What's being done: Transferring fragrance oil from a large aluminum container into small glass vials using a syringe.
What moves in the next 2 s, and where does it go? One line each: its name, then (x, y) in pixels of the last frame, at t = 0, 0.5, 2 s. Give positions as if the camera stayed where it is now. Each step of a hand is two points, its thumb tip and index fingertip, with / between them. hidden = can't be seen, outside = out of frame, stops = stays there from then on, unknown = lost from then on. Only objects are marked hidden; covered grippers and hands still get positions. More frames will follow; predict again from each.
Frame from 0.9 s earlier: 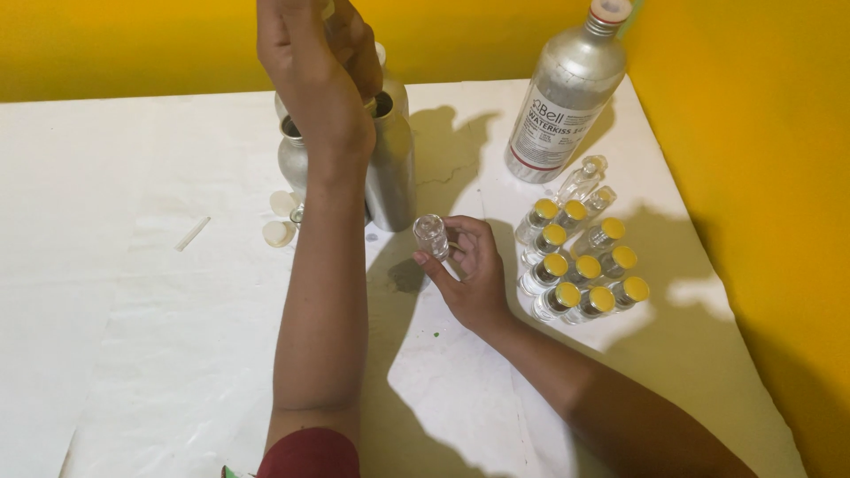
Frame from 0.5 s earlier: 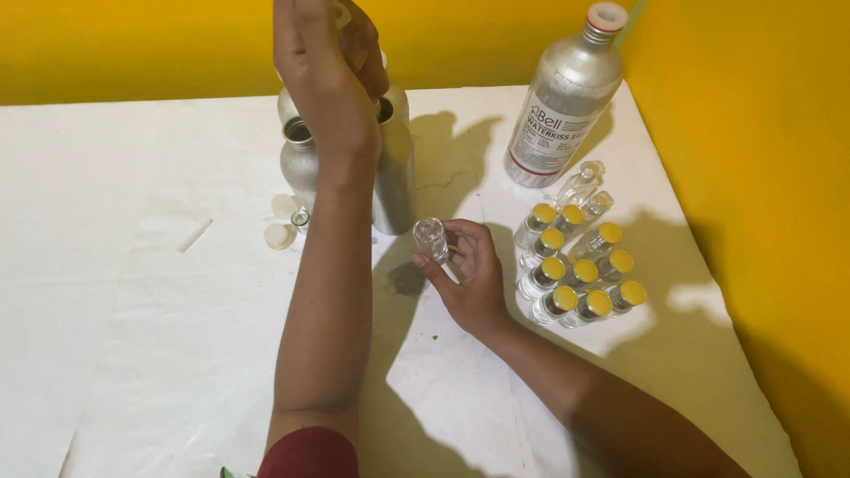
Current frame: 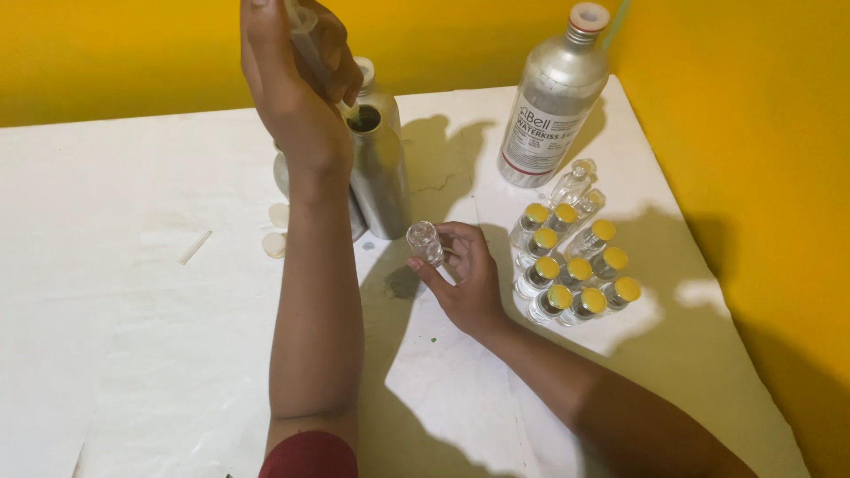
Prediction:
clear plastic syringe: (311, 50) (163, 51) (287, 182)
left hand: (257, 10)/(311, 18) (74, 91)/(180, 22) (239, 147)/(303, 221)

